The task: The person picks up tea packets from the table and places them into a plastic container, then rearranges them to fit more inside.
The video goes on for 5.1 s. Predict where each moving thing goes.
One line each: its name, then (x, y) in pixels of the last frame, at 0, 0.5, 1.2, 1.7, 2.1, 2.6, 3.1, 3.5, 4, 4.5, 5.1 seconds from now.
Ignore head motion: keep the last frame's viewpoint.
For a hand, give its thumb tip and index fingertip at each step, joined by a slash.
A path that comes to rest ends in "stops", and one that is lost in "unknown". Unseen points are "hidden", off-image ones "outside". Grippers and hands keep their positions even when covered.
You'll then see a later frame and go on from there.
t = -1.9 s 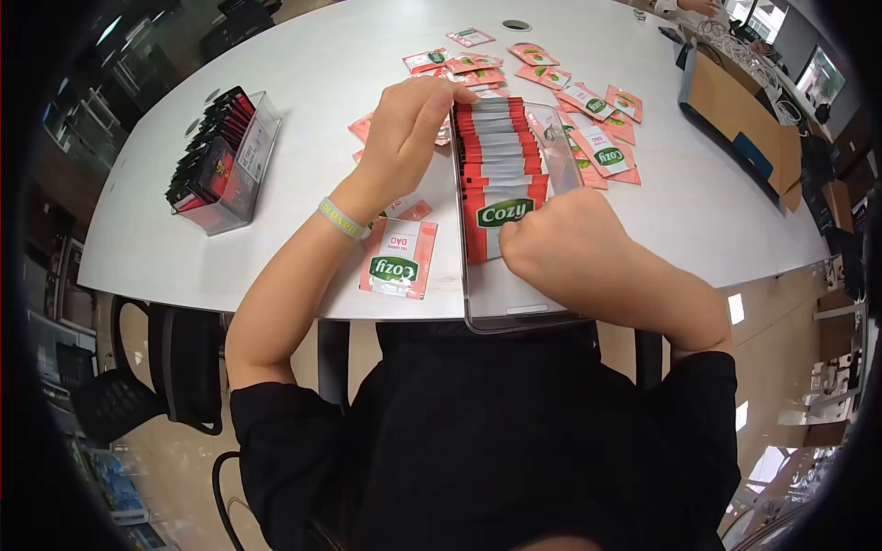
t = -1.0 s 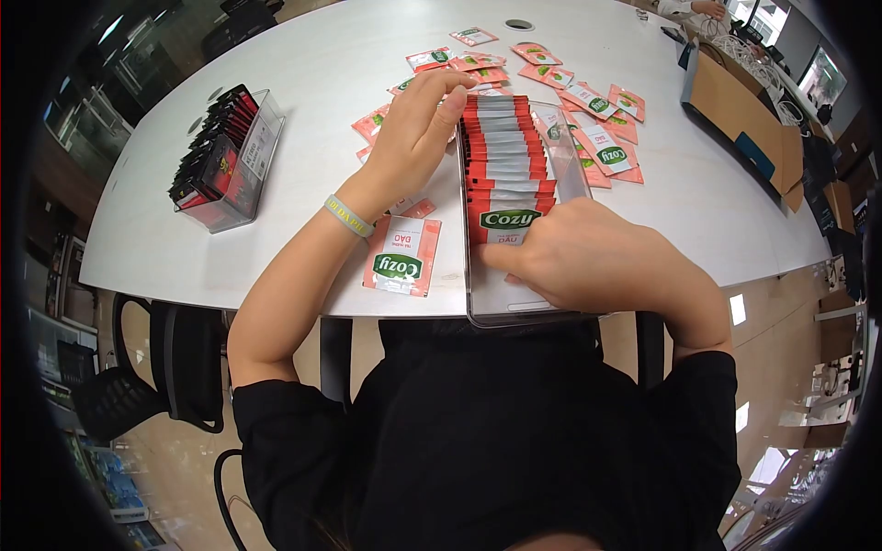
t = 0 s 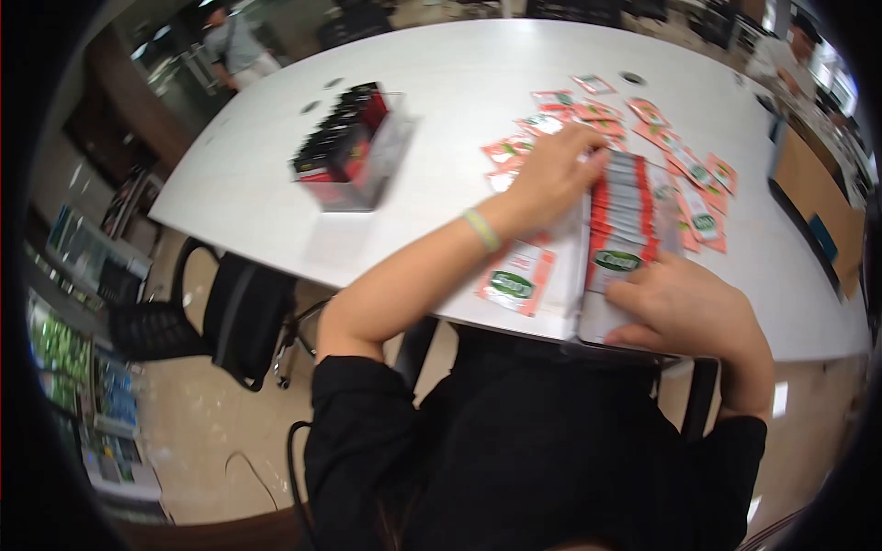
red Cozy tea packet: (616, 269) (618, 263) (617, 262) (622, 259) (613, 272) (611, 285) stops
red Cozy tea packet: hidden hidden hidden hidden hidden hidden hidden hidden hidden (581, 93) (609, 96)
left hand: (601, 158)/(601, 148) (604, 161)/(604, 150) (606, 163)/(602, 151) (608, 167)/(604, 154) (608, 166)/(603, 155) (581, 136)/(576, 127) (572, 162)/(546, 139) (573, 164)/(552, 145) (576, 162)/(554, 144) (564, 141)/(561, 131) (596, 117)/(615, 138)
right hand: (621, 340)/(637, 308) (618, 342)/(628, 307) (620, 339)/(627, 304) (622, 340)/(614, 300) (628, 343)/(620, 302) (682, 126)/(679, 135) (578, 93)/(572, 80) (551, 106)/(550, 102) (590, 106)/(572, 95) (603, 92)/(596, 87) (633, 157)/(615, 132)

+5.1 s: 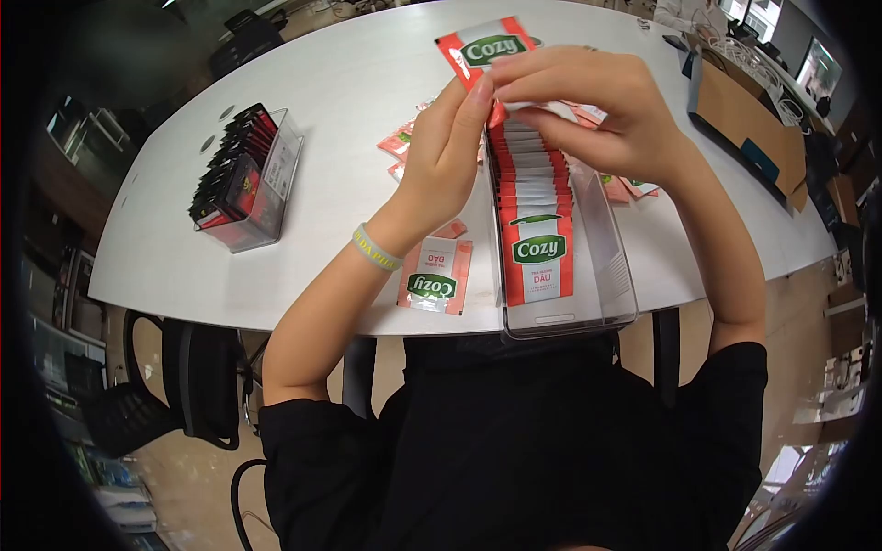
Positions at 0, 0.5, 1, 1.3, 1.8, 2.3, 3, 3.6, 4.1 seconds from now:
red Cozy tea packet: (489, 58) (566, 237) (529, 258) (522, 254) (543, 267) (528, 258) (537, 260) stops
left hand: (479, 85)/(508, 104) (466, 122)/(496, 133) (456, 98)/(477, 117) (446, 94)/(458, 113) (439, 98)/(432, 112) (446, 114)/(435, 115) (417, 96)/(408, 113) (426, 101)/(414, 113) (459, 124)/(449, 131)
right hand: (532, 120)/(503, 97) (583, 242)/(547, 197) (563, 266)/(536, 242) (551, 241)/(532, 227) (561, 207)/(556, 144) (569, 287)/(584, 269) (543, 111)/(579, 118) (503, 99)/(508, 82) (534, 121)/(524, 98)

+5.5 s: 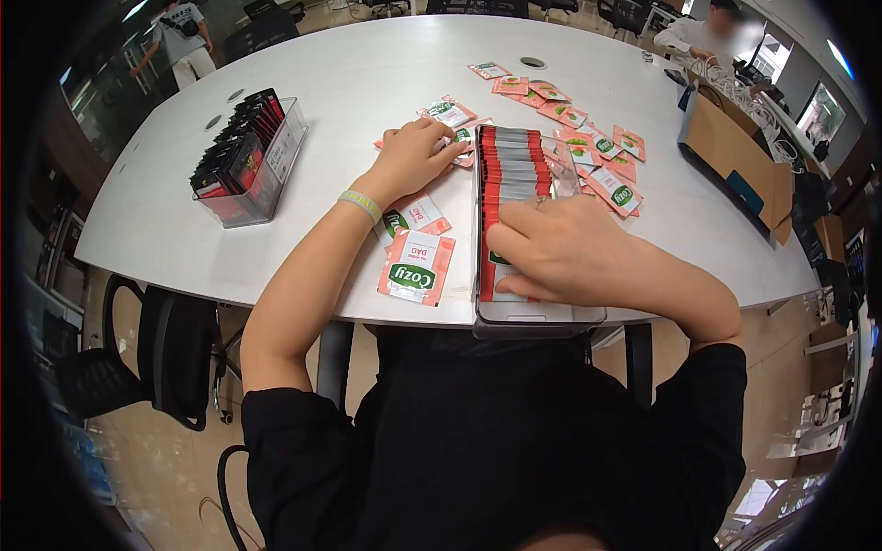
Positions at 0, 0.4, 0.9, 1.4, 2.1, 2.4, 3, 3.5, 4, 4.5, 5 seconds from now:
red Cozy tea packet: (507, 264) (504, 275) (506, 256) (507, 254) (513, 283) stops
left hand: (463, 148)/(450, 141) (457, 149)/(449, 138) (461, 150)/(451, 141) (453, 149)/(450, 137) (463, 165)/(451, 129) (462, 167)/(451, 133) (464, 164)/(461, 124) (454, 148)/(437, 123) (444, 140)/(446, 116) (463, 157)/(446, 140) (453, 146)/(447, 140)
right hand: (510, 282)/(520, 249) (537, 303)/(547, 284) (517, 301)/(542, 292) (518, 304)/(517, 289) (559, 136)/(549, 109) (579, 166)/(565, 125) (593, 148)/(597, 117) (577, 152)/(572, 131) (554, 158)/(556, 139) (552, 159)/(559, 143) (552, 161)/(567, 151)

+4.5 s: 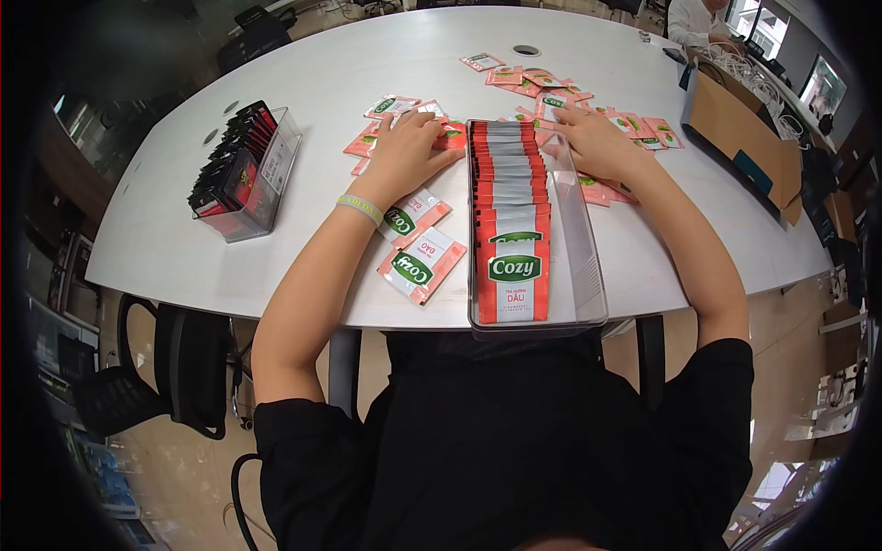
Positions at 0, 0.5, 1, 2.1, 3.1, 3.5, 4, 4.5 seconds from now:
red Cozy tea packet: (449, 135) (453, 131) (470, 57) (510, 285) (506, 253) (500, 252) (503, 253) (519, 287)
left hand: (457, 154)/(439, 137) (447, 143)/(441, 137) (438, 89)/(437, 78) (458, 120)/(475, 126) (471, 141)/(480, 106) (472, 141)/(484, 107) (475, 139)/(483, 105) (396, 141)/(367, 130)
right hand: (549, 149)/(557, 131) (550, 151)/(566, 139) (548, 90)/(542, 62) (539, 298)/(557, 260) (536, 257)/(545, 252) (525, 269)/(541, 253) (531, 275)/(554, 255) (521, 226)/(556, 225)

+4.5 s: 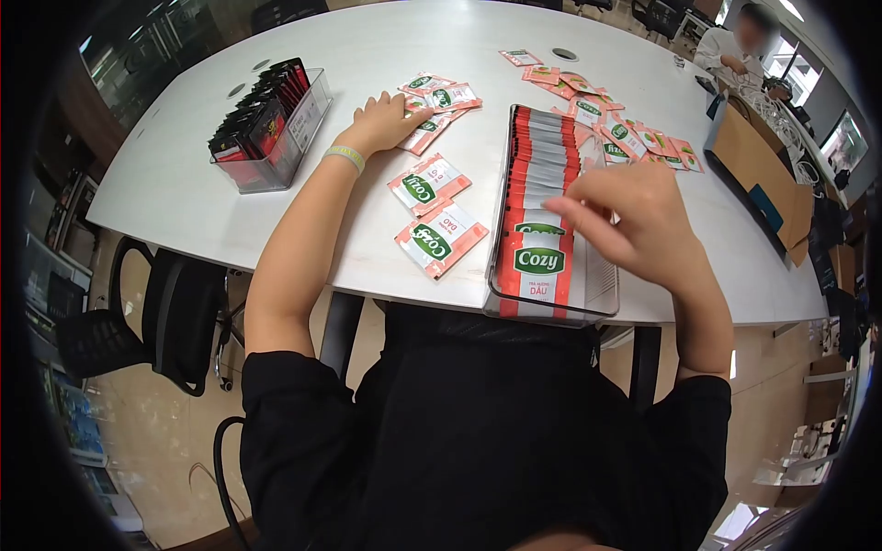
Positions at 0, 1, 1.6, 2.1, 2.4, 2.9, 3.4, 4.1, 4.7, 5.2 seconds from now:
pink Cozy tea packet: (411, 113) (465, 57) (556, 149) (542, 286) (541, 267) (532, 243) (535, 246) (529, 242) (518, 243) (536, 249)
left hand: (429, 119)/(400, 104) (462, 60)/(455, 38) (548, 116)/(577, 101) (471, 59)/(508, 66) (461, 59)/(486, 66) (446, 56)/(460, 67) (441, 56)/(459, 72) (438, 57)/(457, 72) (449, 64)/(459, 79) (465, 89)/(451, 83)
right hand: (555, 211)/(587, 217) (565, 154)/(581, 149) (599, 158)/(594, 119) (572, 292)/(551, 253) (566, 275)/(570, 236) (556, 257)/(572, 206) (564, 262)/(565, 206) (562, 255)/(560, 209) (545, 243)/(546, 235) (584, 201)/(601, 199)

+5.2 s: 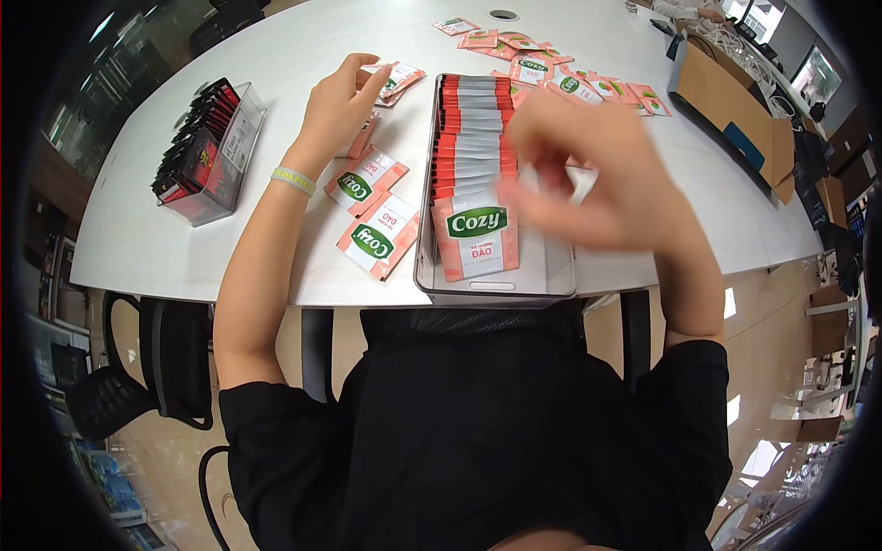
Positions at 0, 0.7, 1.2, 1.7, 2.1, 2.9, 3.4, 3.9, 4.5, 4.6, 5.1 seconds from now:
clear plastic container of Cozy tea packets: (495, 191) (495, 191) (495, 191) (483, 183) (510, 174) stops
pink Cozy tea packet: (532, 69) (536, 68) (552, 29) (474, 234) (495, 220) stops
left hand: (386, 71)/(374, 68) (437, 106)/(443, 59) (462, 231)/(499, 110) (461, 192)/(497, 104) (479, 146)/(498, 105) (426, 66)/(423, 48) (390, 123)/(357, 114) (393, 123)/(364, 109) unknown
right hand: (510, 174)/(529, 169) (533, 102)/(513, 82) (575, 47)/(566, 6) (513, 236)/(513, 218) (516, 231)/(494, 190) (482, 237)/(499, 158) (551, 93)/(563, 78) (577, 97)/(560, 72) (582, 99)/(562, 68) (586, 93)/(571, 71) (576, 105)/(570, 91)

